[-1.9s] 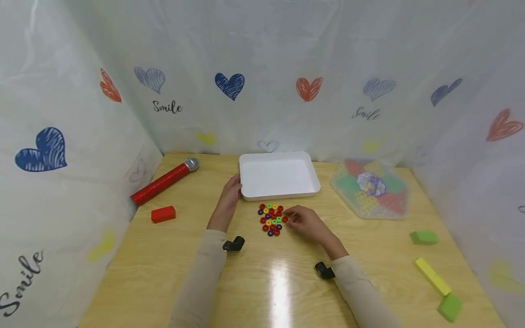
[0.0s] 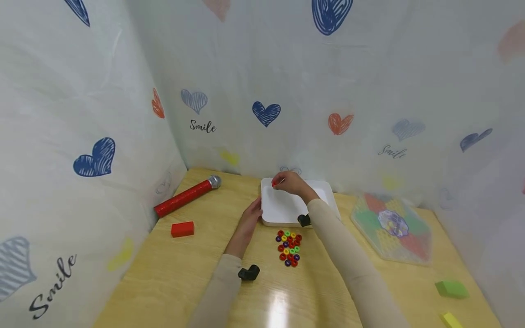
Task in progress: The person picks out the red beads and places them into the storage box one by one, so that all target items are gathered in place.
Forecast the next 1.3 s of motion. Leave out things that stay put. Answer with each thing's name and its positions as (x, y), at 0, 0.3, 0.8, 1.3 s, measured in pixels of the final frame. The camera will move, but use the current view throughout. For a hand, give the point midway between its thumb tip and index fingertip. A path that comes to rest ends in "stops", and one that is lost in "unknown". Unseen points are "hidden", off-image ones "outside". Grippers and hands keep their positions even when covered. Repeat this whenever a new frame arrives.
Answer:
red bead: (274, 182) (268, 187) (266, 191) (267, 191)

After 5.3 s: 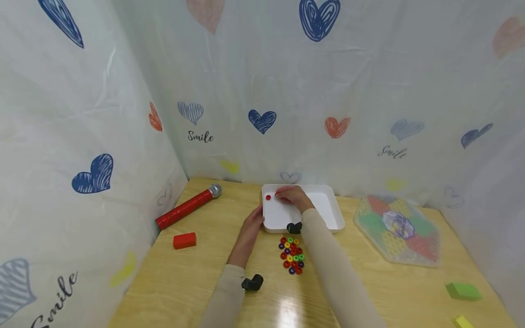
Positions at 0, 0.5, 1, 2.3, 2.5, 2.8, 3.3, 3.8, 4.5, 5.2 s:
red bead: (299, 251) (299, 251) (299, 251) (299, 251) (299, 251) (299, 251) (299, 248) (302, 243) (303, 200) (291, 184)
right hand: (273, 195) (274, 194) (274, 195) (300, 218) (298, 234) (299, 247) (298, 251) (295, 248) (300, 202) (289, 185)

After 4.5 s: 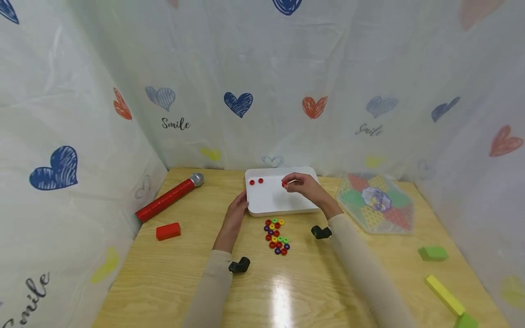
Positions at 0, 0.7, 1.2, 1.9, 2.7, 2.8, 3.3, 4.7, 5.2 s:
red bead: (285, 184) (272, 169) (272, 175) (269, 180) stops
red bead: (277, 225) (277, 225) (277, 225) (277, 225) (277, 225) (277, 225) (277, 225) (280, 225) (283, 211)
right hand: (282, 186) (271, 171) (270, 176) (265, 182) (273, 180) (274, 185) (277, 215) (275, 232) (279, 213)

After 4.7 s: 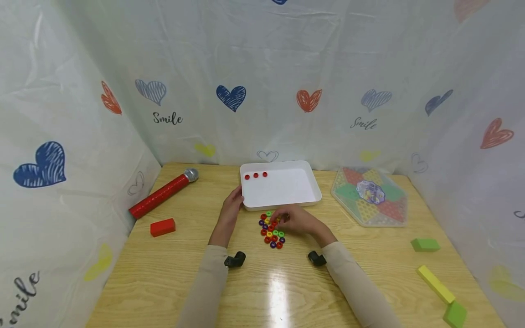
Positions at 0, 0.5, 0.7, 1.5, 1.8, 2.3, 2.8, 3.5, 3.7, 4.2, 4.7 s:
red bead: (275, 220) (278, 206) (280, 195) (279, 162) (277, 165) (273, 173) (274, 176) stops
right hand: (270, 227) (275, 209) (277, 197) (277, 164) (275, 166) (271, 175) (272, 179) (272, 175) (270, 171) (265, 202) (261, 220)

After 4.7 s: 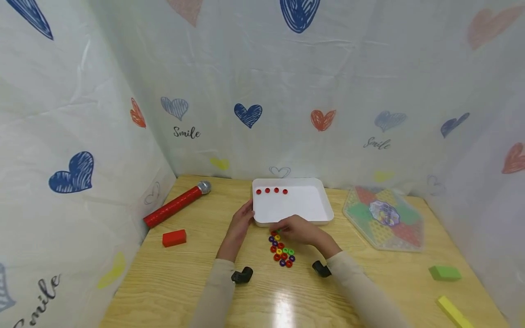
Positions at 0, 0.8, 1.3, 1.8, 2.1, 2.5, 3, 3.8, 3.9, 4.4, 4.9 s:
red bead: (273, 233) (268, 242) (267, 241) (273, 229) (288, 210) (301, 184) (299, 179) (295, 188) stops
right hand: (272, 234) (264, 244) (262, 246) (270, 233) (286, 212) (299, 185) (296, 180) (292, 189) (291, 190) (291, 192) (294, 189)

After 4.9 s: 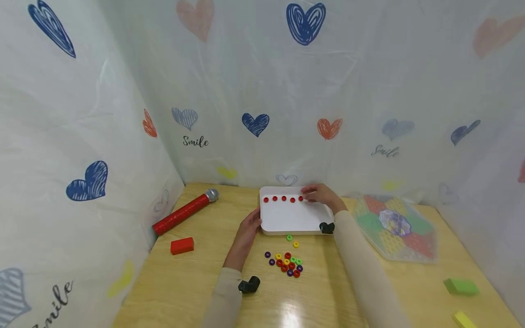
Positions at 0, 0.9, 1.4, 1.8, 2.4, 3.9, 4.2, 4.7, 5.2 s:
red bead: (288, 255) (288, 255) (288, 255) (286, 255) (285, 258) (307, 188) (311, 186) (310, 194) (308, 197)
right hand: (301, 196) (289, 249) (286, 257) (283, 260) (281, 264) (305, 191) (308, 189) (307, 197) (305, 198)

